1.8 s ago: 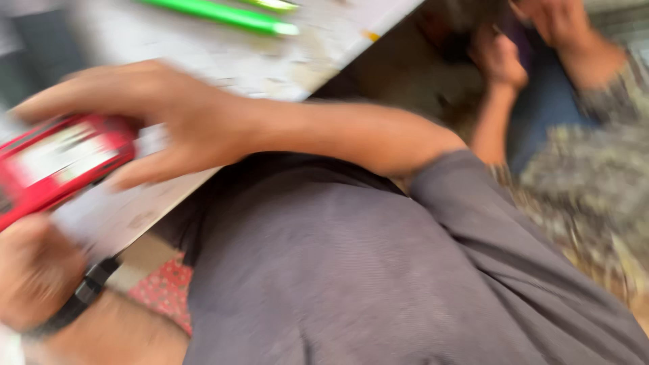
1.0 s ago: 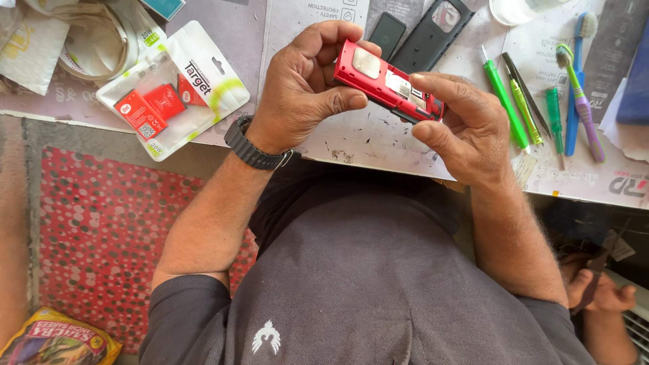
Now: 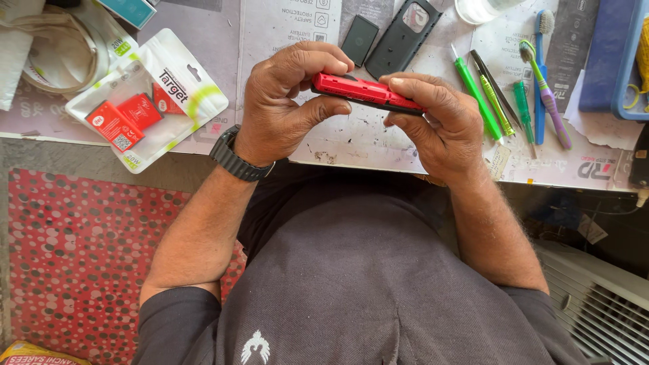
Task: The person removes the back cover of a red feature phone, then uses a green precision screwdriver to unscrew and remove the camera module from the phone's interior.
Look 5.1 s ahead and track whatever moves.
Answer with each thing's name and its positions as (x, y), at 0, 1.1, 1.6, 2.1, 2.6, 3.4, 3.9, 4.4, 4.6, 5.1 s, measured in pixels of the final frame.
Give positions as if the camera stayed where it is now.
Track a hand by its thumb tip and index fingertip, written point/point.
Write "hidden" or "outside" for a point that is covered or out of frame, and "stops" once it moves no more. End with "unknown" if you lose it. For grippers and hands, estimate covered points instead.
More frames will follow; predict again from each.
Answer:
red feature phone: (367, 93) (350, 80) (347, 83) (345, 84) (350, 81) (378, 106) (379, 119) (376, 121) (390, 117) (387, 123)
left hand: (347, 116)/(341, 73) (316, 67)/(358, 53) (275, 55)/(350, 50) (272, 58)/(348, 51) (295, 60)/(356, 51) (369, 112)/(361, 87) (375, 132)/(369, 110) (350, 97)/(356, 89) (365, 112)/(369, 89) (377, 140)/(385, 107)
right hand: (389, 120)/(394, 85) (359, 130)/(391, 84) (365, 126)/(380, 86) (360, 132)/(378, 85) (357, 133)/(380, 83) (401, 127)/(407, 106) (395, 135)/(401, 109) (387, 143)/(392, 122) (398, 139)/(407, 114) (399, 139)/(407, 112)

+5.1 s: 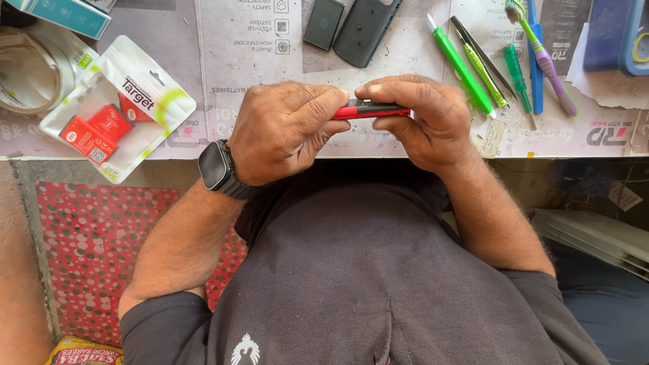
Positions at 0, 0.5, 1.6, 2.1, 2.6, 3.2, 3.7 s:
red feature phone: (355, 109) (346, 92) (362, 82) (296, 89) (230, 65) (239, 48) (229, 48)
black phone battery: (323, 22) (323, 22) (323, 22) (323, 22) (323, 22) (305, 26) hidden
left hand: (348, 128)/(347, 92) (321, 85)/(320, 67) (307, 65)/(326, 73) (273, 65)/(297, 45) (225, 36)/(243, 39) (198, 18)/(245, 10) (212, 35)/(234, 46)
right hand: (371, 125)/(376, 95) (377, 116)/(385, 80) (408, 83)/(388, 73) (331, 129)/(322, 114) (375, 82)/(376, 66) (304, 47)/outside unknown

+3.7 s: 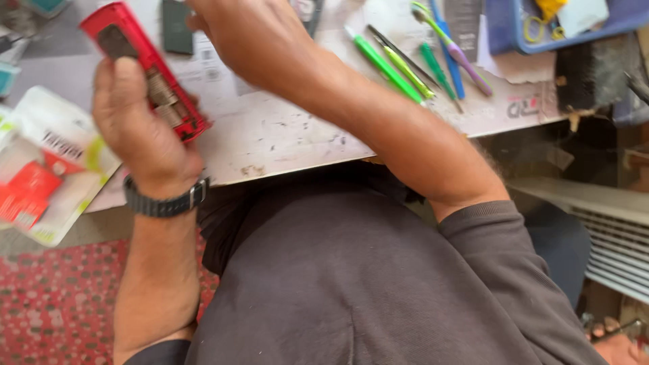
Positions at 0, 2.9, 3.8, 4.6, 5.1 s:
red feature phone: (146, 73) (330, 127) stops
yellow-green precision screwdriver: (408, 71) (344, 26) (354, 22) (380, 28) (379, 27)
left hand: (125, 63)/(153, 70) (276, 35)/(267, 23) (296, 57)/(289, 31) (311, 51)/(293, 43) (313, 55)/(293, 46)

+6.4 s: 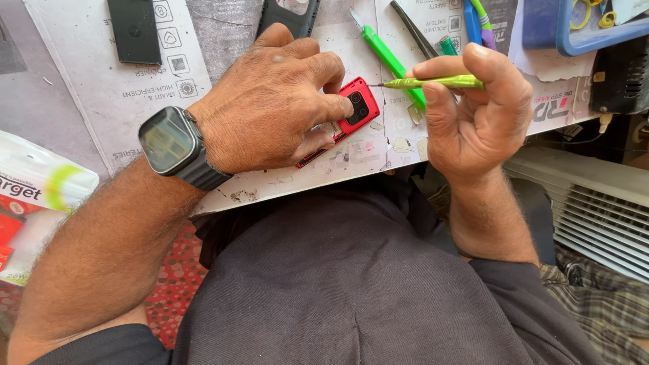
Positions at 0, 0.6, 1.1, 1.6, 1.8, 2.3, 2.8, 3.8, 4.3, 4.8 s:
yellow-green precision screwdriver: (430, 82) (414, 75) (398, 83) (395, 77) (392, 76) (386, 78) (392, 78) (447, 43) (320, 16) (349, 12)
left hand: (330, 139)/(342, 117) (326, 144)/(341, 117) (323, 149)/(342, 118) (323, 149)/(342, 119) (321, 147)/(346, 116) (326, 141)/(349, 115) (324, 146)/(349, 117) (308, 40)/(309, 25) unknown
right hand: (430, 85)/(474, 51) (410, 79)/(451, 43) (390, 80)/(400, 51) (386, 90)/(401, 61) (392, 84)/(408, 51) (390, 65)/(406, 34) (383, 77)/(404, 39) (431, 44)/outside (315, 11)/outside (342, 7)/outside

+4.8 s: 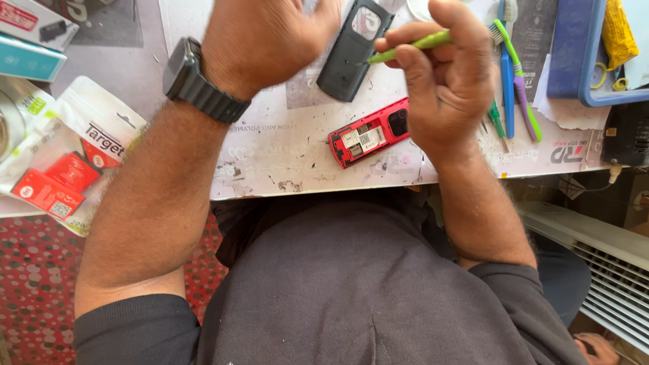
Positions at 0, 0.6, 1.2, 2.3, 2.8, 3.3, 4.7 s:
yellow-green precision screwdriver: (410, 48) (456, 36) (477, 59) (472, 59) (475, 64) (466, 131) (447, 129)
left hand: (330, 13)/(316, 16) (368, 75)/(370, 56) (377, 69)/(365, 60) (383, 75)/(366, 65) (385, 79)/(377, 59) (364, 144)/(382, 124) (354, 147)/(381, 127)
right hand: (403, 45)/(437, 5) (460, 37)/outside (480, 66)/(549, 23) (473, 66)/(544, 24) (470, 73)/(545, 28) (460, 136)/(507, 111) (432, 131)/(464, 106)

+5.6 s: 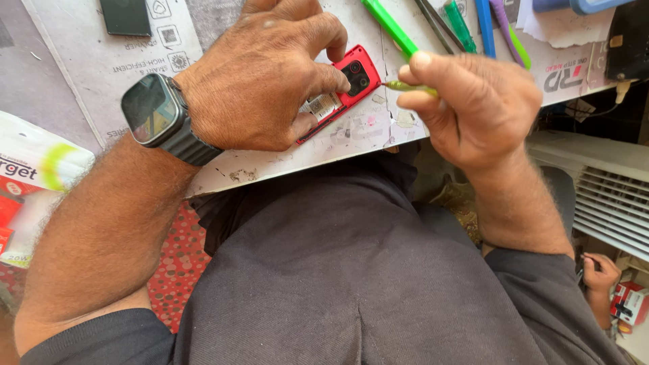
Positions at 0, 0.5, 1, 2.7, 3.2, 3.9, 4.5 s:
yellow-green precision screwdriver: (410, 86) (423, 69) hidden outside outside outside outside
left hand: (317, 120)/(345, 90) (320, 115)/(351, 86) (321, 113)/(347, 90) outside outside outside outside
right hand: (403, 91)/(416, 53) (417, 73)/(433, 40) (416, 78)/(429, 44) outside outside outside outside

